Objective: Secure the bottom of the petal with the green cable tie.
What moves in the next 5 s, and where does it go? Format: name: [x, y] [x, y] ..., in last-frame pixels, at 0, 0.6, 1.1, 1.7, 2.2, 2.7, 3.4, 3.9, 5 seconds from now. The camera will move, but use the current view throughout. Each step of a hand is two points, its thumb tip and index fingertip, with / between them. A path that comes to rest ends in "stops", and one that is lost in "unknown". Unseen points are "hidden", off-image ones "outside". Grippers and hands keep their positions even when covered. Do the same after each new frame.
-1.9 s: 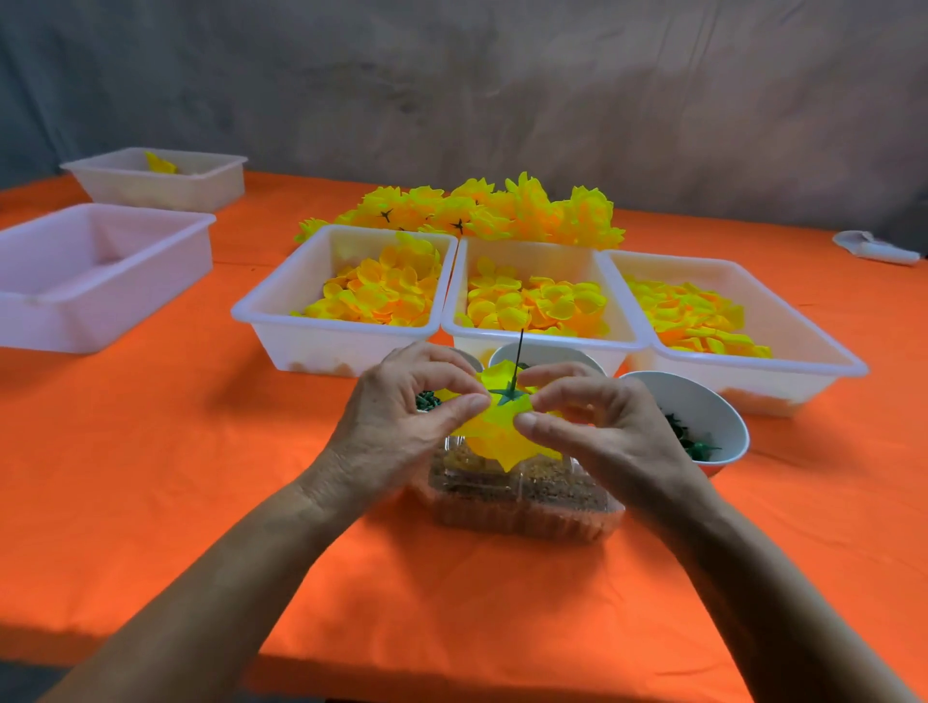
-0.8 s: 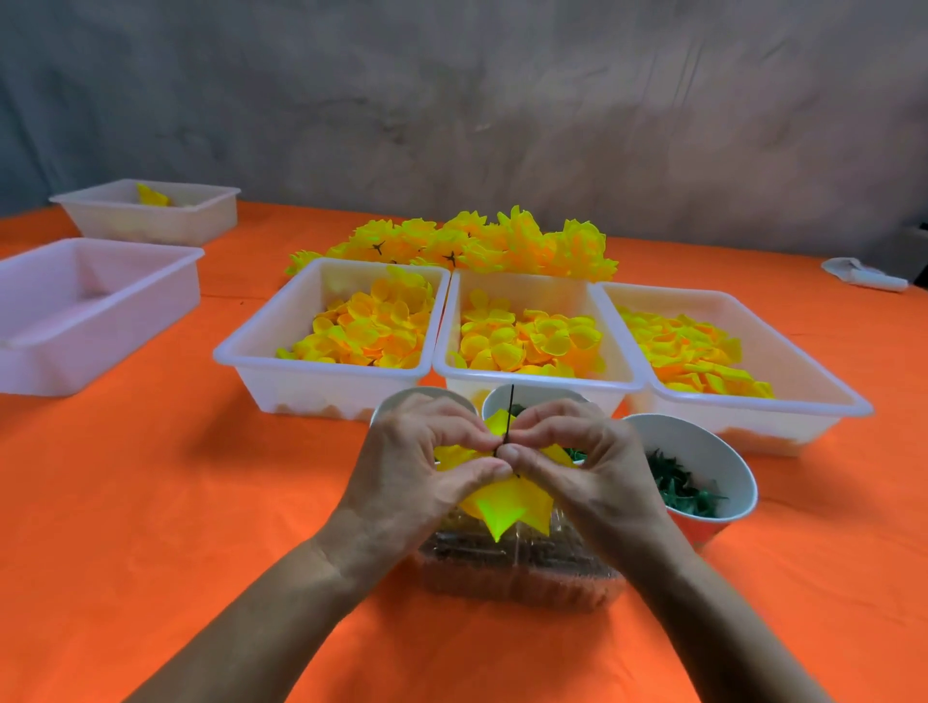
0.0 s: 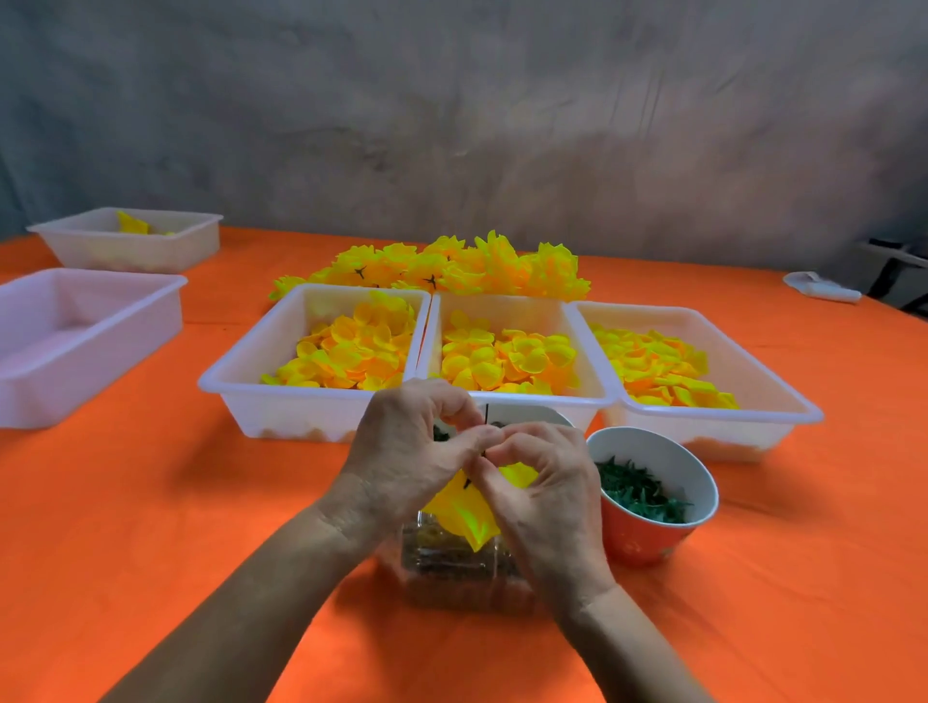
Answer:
yellow artificial rose: [476, 497] [477, 498] [468, 487] [484, 496] [482, 498] [476, 501] [475, 476] [478, 402] [526, 348]
left hand: [503, 431]/[486, 438] [503, 430]/[485, 438] [503, 427]/[485, 433] [504, 428]/[487, 436] [505, 427]/[492, 436] [504, 428]/[489, 438] [441, 401]/[443, 425] [403, 353]/[429, 393] [491, 340]/[484, 337]
right hand: [460, 455]/[477, 464] [464, 460]/[479, 462] [459, 451]/[475, 467] [477, 475]/[471, 459] [467, 471]/[471, 457] [465, 461]/[474, 471] [473, 451]/[476, 448] [475, 364]/[478, 367] [522, 357]/[517, 346]

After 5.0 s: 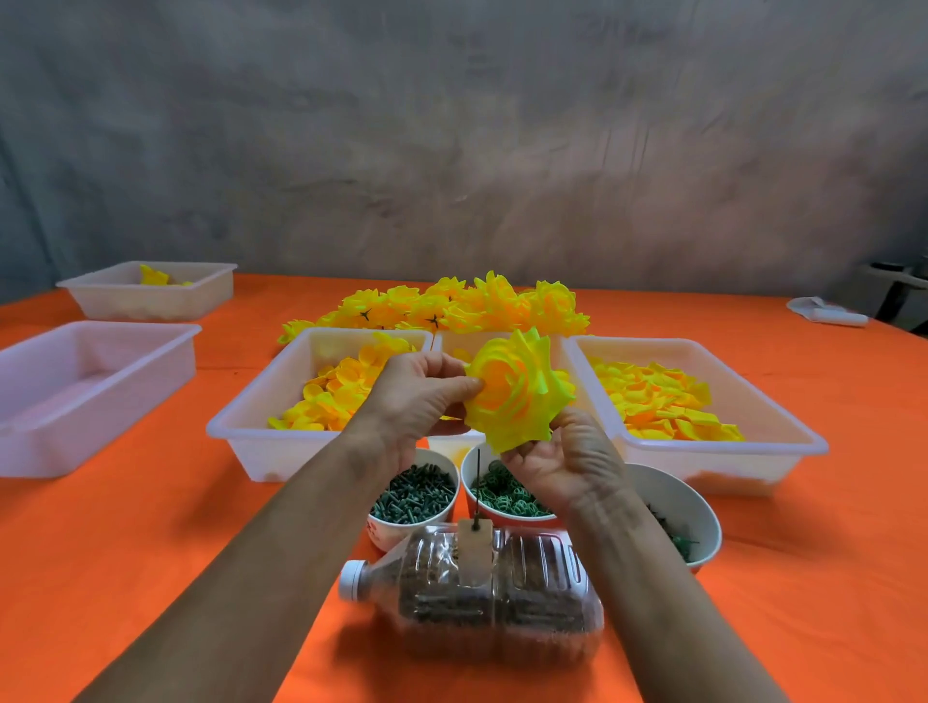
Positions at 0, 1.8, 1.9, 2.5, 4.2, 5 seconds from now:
yellow artificial rose: [518, 388] [533, 399] [534, 396] [524, 395] [505, 405] [496, 320]
left hand: [483, 381]/[475, 379] [488, 381]/[484, 380] [484, 373]/[481, 370] [479, 391]/[475, 395] [475, 379]/[466, 384] [433, 356]/[450, 368]

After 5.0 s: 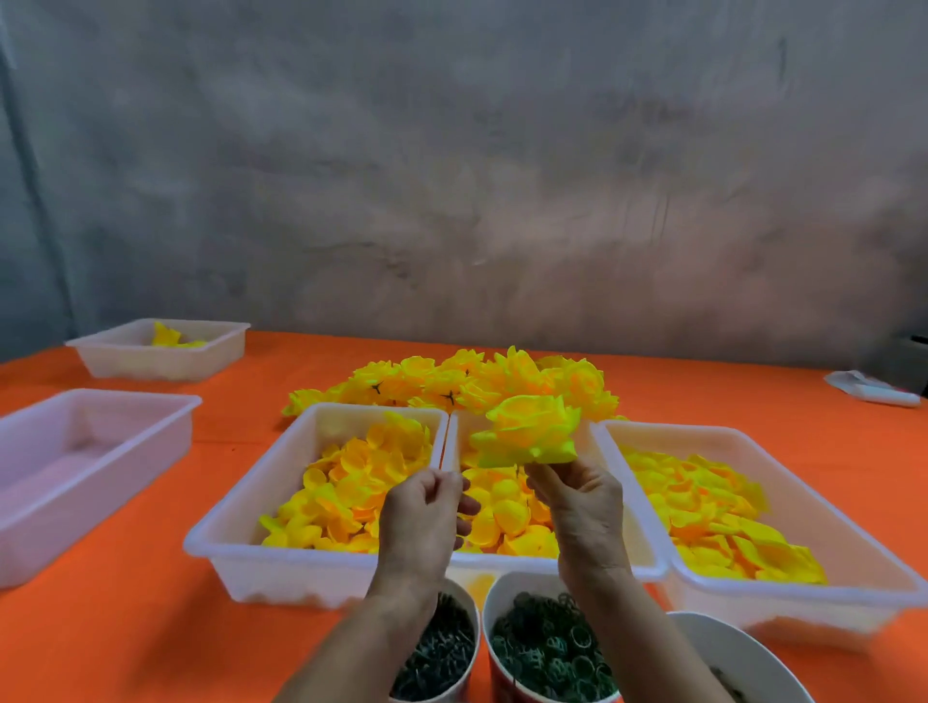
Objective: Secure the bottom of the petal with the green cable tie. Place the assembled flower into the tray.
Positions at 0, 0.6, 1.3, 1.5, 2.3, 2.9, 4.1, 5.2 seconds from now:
yellow artificial rose: [528, 431] [461, 371] [427, 373] stops
small yellow petal piece: hidden hidden hidden hidden hidden [376, 449] [387, 489] [393, 452]
small yellow petal piece: hidden hidden hidden hidden hidden hidden [362, 464] [348, 444]
left hand: [452, 469]/[472, 484] [441, 462]/[455, 474] [399, 456]/[410, 452] [341, 451]/[352, 443] [383, 526]/[392, 513] [358, 436]/[354, 436] [356, 460]/[337, 465] [359, 451]/[356, 451]
right hand: [524, 455]/[526, 456] [451, 400]/[456, 394] [426, 431]/[420, 425] [431, 448]/[422, 439] [433, 450]/[424, 444] [411, 441]/[410, 450] [394, 462]/[384, 463] [405, 439]/[406, 441]

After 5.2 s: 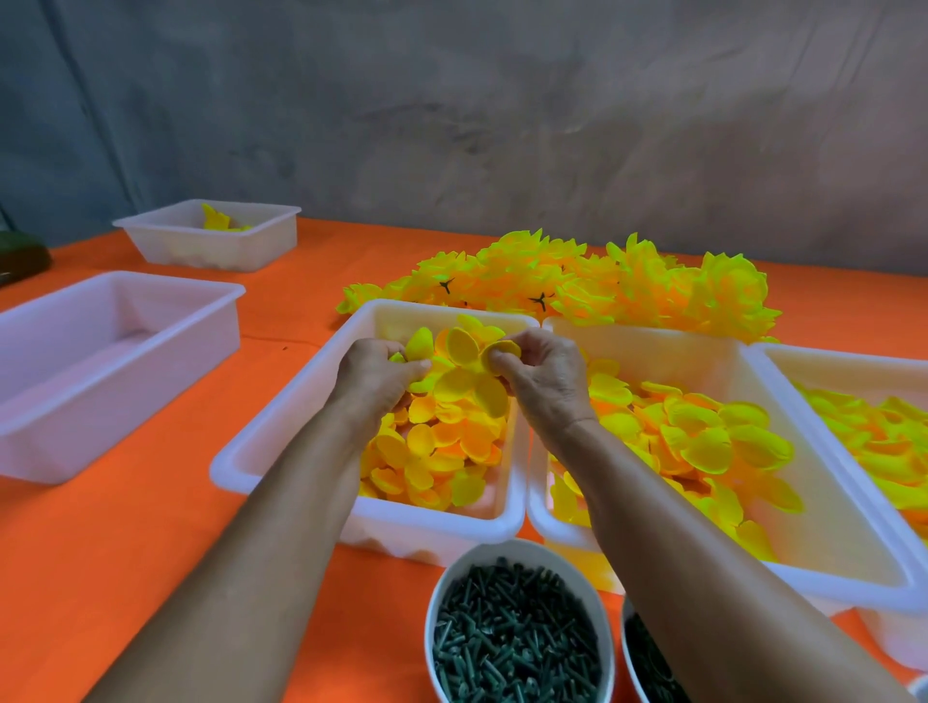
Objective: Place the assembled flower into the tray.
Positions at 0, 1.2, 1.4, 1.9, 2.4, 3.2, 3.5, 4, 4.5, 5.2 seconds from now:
small yellow petal piece: [473, 367] [476, 355] [470, 358] [454, 394] [464, 420] [464, 420] hidden hidden hidden hidden
small yellow petal piece: [415, 352] [408, 336] [424, 351] [404, 338] [460, 348] [461, 353] [469, 420] [461, 442] hidden hidden
left hand: [428, 362]/[425, 362] [440, 326]/[438, 339] [462, 351]/[454, 359] [384, 289]/[415, 315] [480, 329]/[479, 348] [459, 353]/[445, 369] [466, 420]/[450, 417] [481, 392]/[470, 382] [607, 420]/[608, 406] [586, 377]/[585, 376]
right hand: [490, 352]/[491, 354] [505, 341]/[504, 338] [492, 344]/[490, 342] [469, 362]/[468, 354] [457, 364]/[460, 349] [470, 358]/[474, 354] [548, 311]/[545, 304] [710, 387]/[710, 383] [652, 438]/[652, 412] [575, 508]/[597, 519]

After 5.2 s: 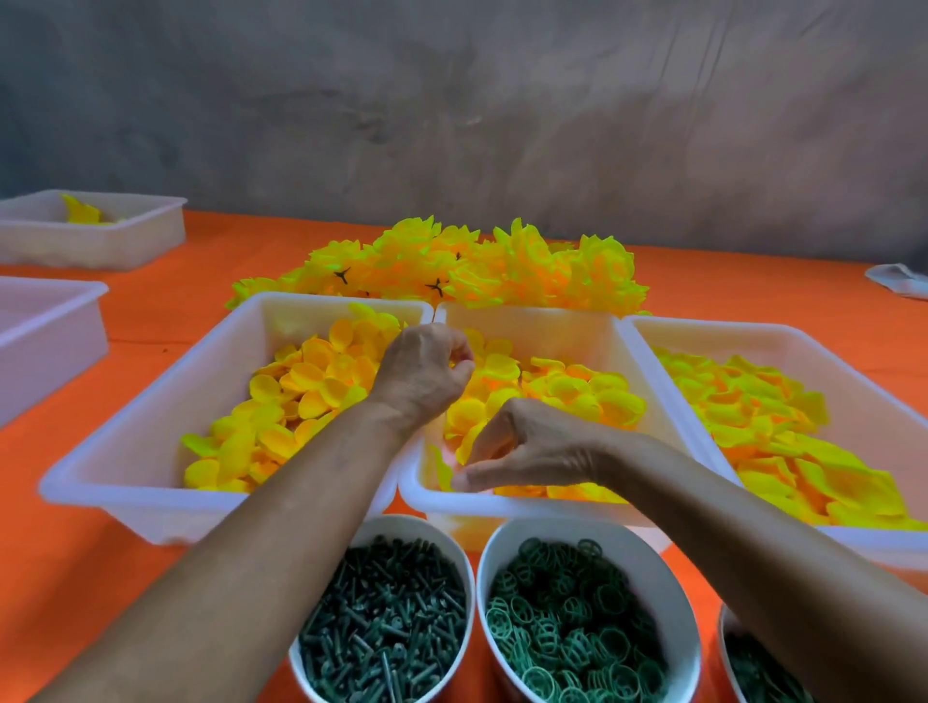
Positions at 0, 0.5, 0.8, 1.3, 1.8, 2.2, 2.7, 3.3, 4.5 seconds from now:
yellow four-lobed petal piece: [480, 426] [501, 405] [505, 394] [485, 363] [500, 348] [500, 352] [464, 320] [489, 427] [489, 463]
left hand: [468, 355]/[469, 355] [487, 342]/[474, 357] [498, 389]/[501, 378] [495, 331]/[470, 364] [504, 335]/[494, 334] [494, 354]/[490, 333] [445, 321]/[456, 298] [489, 401]/[506, 410] [513, 350]/[482, 333]
right hand: [451, 480]/[474, 487] [524, 393]/[529, 401] [529, 371]/[525, 380] [528, 404]/[500, 394] [524, 362]/[518, 370] [523, 354]/[532, 369] [520, 384]/[511, 368] [598, 440]/[558, 411] [536, 376]/[549, 363]

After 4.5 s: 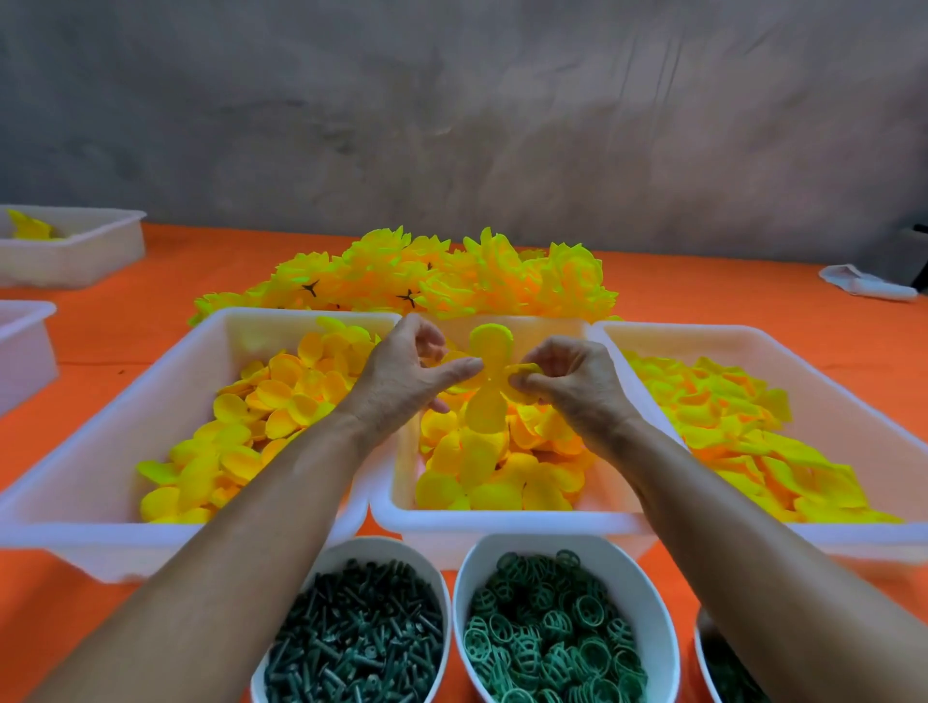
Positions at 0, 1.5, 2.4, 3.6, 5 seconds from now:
yellow four-lobed petal piece: [492, 375] [482, 379] [447, 337] [463, 358] hidden
yellow four-lobed petal piece: [493, 380] [497, 388] [509, 401] [519, 470] [519, 470]
left hand: [485, 360]/[454, 343] [469, 361]/[463, 364] [423, 308]/[417, 319] [436, 348]/[442, 317] [495, 380]/[481, 366]
right hand: [510, 384]/[521, 372] [510, 349]/[522, 371] [498, 372]/[506, 373] [487, 395]/[508, 413] [707, 423]/[686, 412]

